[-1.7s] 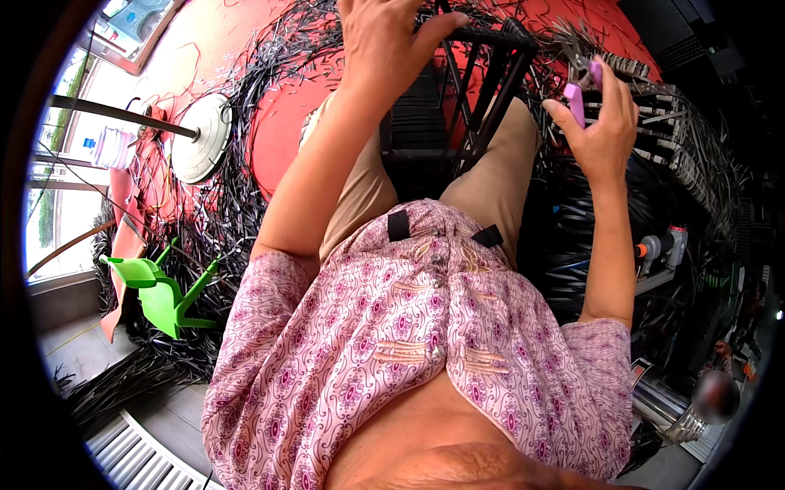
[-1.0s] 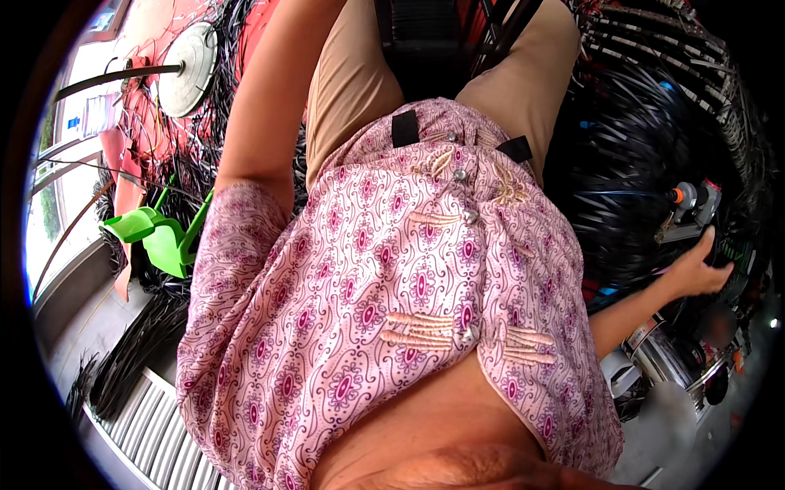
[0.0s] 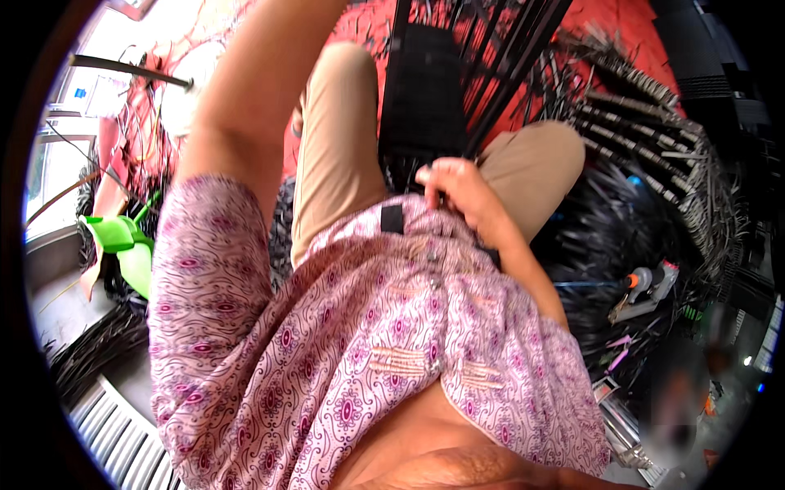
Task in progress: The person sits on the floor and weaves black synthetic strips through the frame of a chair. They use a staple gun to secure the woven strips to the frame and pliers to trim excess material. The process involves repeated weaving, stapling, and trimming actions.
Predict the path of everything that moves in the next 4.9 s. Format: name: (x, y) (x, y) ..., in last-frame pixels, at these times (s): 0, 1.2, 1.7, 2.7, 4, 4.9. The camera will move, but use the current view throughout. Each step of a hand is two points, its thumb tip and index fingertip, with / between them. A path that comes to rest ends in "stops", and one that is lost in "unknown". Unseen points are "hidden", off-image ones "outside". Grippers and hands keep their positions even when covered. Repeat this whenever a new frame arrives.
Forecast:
black chair frame: (460, 67) (468, 103) (479, 99) (461, 76) (452, 143) (453, 141)
black synthetic strip: (439, 196) (591, 153) (624, 133) (558, 224) (564, 114) (508, 172)
left hand: outside (475, 75)/(470, 39) (488, 86)/(470, 46) (451, 127)/(444, 105) (447, 159)/(443, 137) (456, 159)/(446, 132)
right hand: (422, 176)/(423, 189) (535, 72)/(519, 55) outside (473, 165)/(471, 152) (512, 104)/(500, 106) (513, 69)/(497, 79)

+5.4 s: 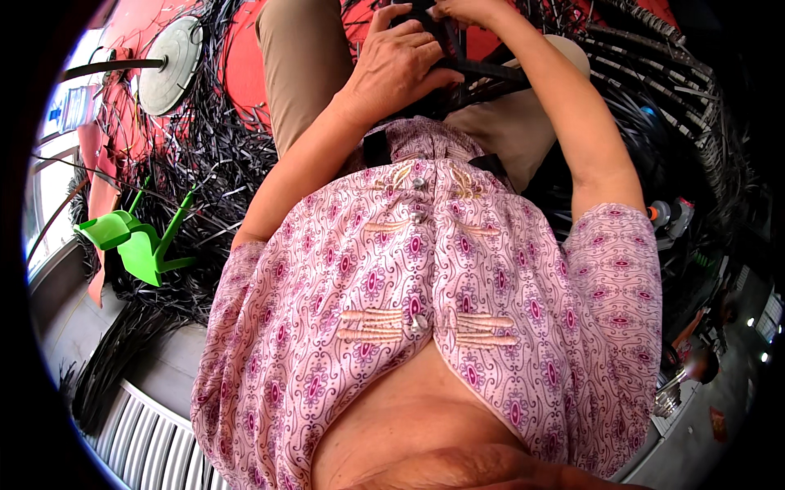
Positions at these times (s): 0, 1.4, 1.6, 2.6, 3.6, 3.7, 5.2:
black chair frame: (460, 64) (440, 69) (429, 59) (457, 73) (435, 72) (436, 71) (447, 82)
black synthetic strip: (444, 24) (465, 81) (441, 68) (459, 12) (484, 56) (481, 61) (457, 21)
left hand: (460, 79)/(447, 54) (453, 78)/(444, 77) (479, 59)/(462, 67) (454, 64)/(454, 34) (462, 66)/(459, 57) (468, 62)/(461, 59) (440, 69)/(442, 42)
right hand: (427, 19)/(441, 21) (469, 85)/(476, 77) (439, 92)/(433, 83) outside (488, 57)/(497, 52) (479, 68)/(485, 62) outside

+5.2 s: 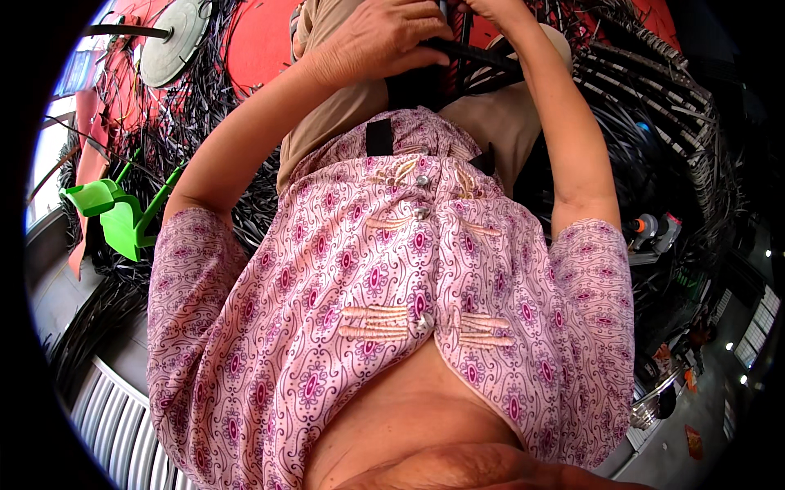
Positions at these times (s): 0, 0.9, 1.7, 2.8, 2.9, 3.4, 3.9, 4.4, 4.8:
black chair frame: (448, 71) (448, 61) (438, 48) (434, 54) (435, 58) (443, 66) (466, 17) outside outside
black synthetic strip: (464, 18) (469, 12) (442, 55) (524, 66) (540, 71) (545, 29) outside hidden outside
left hand: (442, 58)/(447, 33) (435, 52)/(447, 31) (431, 53)/(435, 52) (441, 32)/(439, 32) (443, 38)/(440, 34) (448, 42)/(433, 35) outside outside outside
right hand: outside outside (430, 67)/(427, 61) (460, 20)/(465, 26) (461, 18)/(463, 24) (495, 22)/(504, 21) outside (666, 210)/(679, 217) (668, 263)/(668, 250)

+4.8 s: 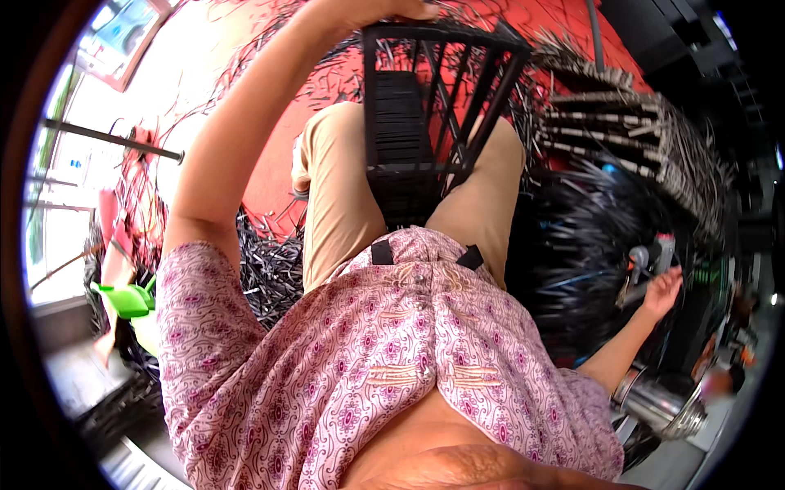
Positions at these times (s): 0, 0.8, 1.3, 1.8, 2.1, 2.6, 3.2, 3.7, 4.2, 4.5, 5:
black chair frame: (429, 110) (433, 107) (419, 116) (425, 112) (417, 116) (406, 115) (399, 114) (436, 113) (465, 109) (463, 117) (422, 111)
grey staple gun: (650, 263) (654, 265) (683, 308) (558, 172) (433, 125) (416, 110) (409, 107) (546, 160) (677, 279) (656, 284) (656, 284)
black synthetic strip: (594, 31) (583, 27) (581, 23) outside outside outside outside hidden hidden hidden (432, 145)
left hand: (439, 15)/(416, 23) (445, 15)/(428, 21) (441, 11)/(429, 17) (448, 12)/(428, 17) (452, 19)/(437, 17) (453, 16)/(439, 16) (453, 15)/(432, 20) (452, 14)/(439, 21) (416, 10)/(415, 11) (404, 36)/(416, 29) (460, 145)/(465, 124)
right hand: (681, 285)/(677, 273) (652, 246)/(655, 257) (687, 292)/(700, 290) (537, 186)/(565, 163) (472, 163)/(486, 122) (466, 151)/(475, 120) (466, 146)/(471, 113) (533, 170)/(551, 165) (651, 242)/(675, 246) (663, 287)/(670, 286) (648, 324)/(643, 331)

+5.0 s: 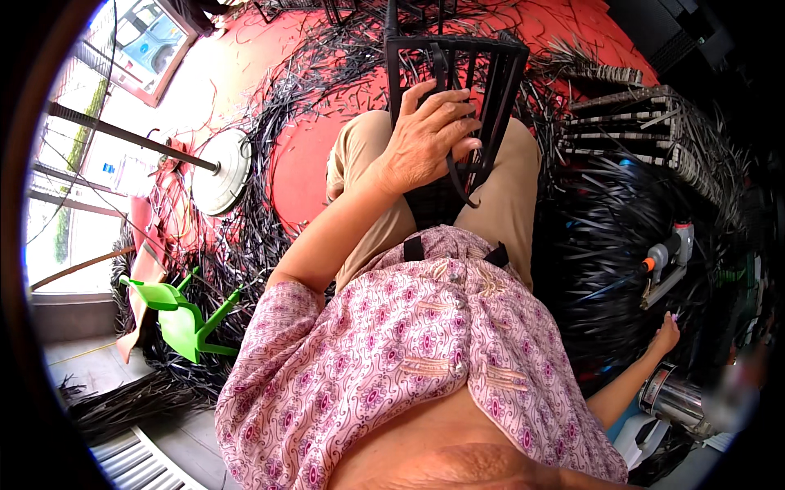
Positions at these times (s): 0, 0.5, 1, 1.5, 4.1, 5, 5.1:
black chair frame: (451, 104) (451, 104) (451, 104) (451, 104) (441, 125) (448, 113) (448, 113)
pink-handled pliers: (672, 318) (620, 169) (482, 135) (474, 65) (663, 313) stops
black synthetic strip: (449, 147) (455, 188) (471, 221) (448, 247) hidden hidden hidden
black synthetic strip: hidden hidden hidden hidden (445, 222) (470, 165) (487, 151)
left hand: (474, 145)/(477, 126) (475, 116)/(487, 101) (438, 112)/(460, 90) (422, 105)/(463, 91) outside (438, 87)/(430, 43) (436, 89)/(432, 53)
right hand: (672, 312)/(667, 320) (647, 214)/(645, 182) (459, 189)/(462, 117) (495, 89)/(499, 36) (426, 203)/(424, 219) (459, 156)/(445, 155) (461, 136)/(445, 134)

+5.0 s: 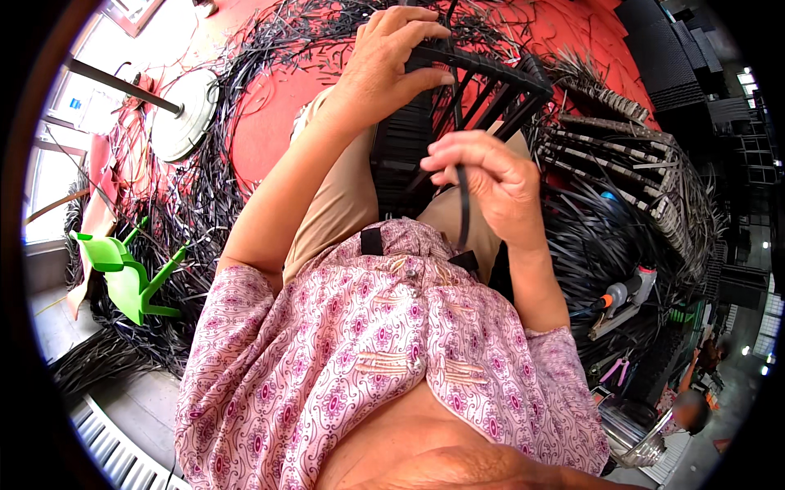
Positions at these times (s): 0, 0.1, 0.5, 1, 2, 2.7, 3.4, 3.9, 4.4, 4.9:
black chair frame: (451, 110) (451, 110) (441, 114) (446, 115) (452, 117) (450, 118) (425, 95) (428, 97) (426, 93) (431, 99)
black synthetic strip: (462, 178) (487, 168) (481, 20) (477, 19) (466, 23) outside (480, 50) (478, 76) (462, 92) (465, 98)
left hand: (445, 75)/(454, 24) (443, 76)/(452, 36) (441, 83)/(452, 41) (453, 74)/(444, 45) (456, 72)/(448, 45) (465, 85)/(480, 62) (462, 82)/(475, 64) (465, 84)/(487, 65) (463, 83)/(485, 71) (463, 86)/(486, 77)
right hand: (452, 164)/(436, 159) (461, 143)/(443, 137) (463, 30)/(454, 24) (464, 15)/(462, 33) (457, 32)/(464, 43) (471, 32)/(481, 49) (478, 20)/(498, 6) (485, 93)/(486, 83) (459, 107)/(471, 97) (461, 117)/(471, 108)

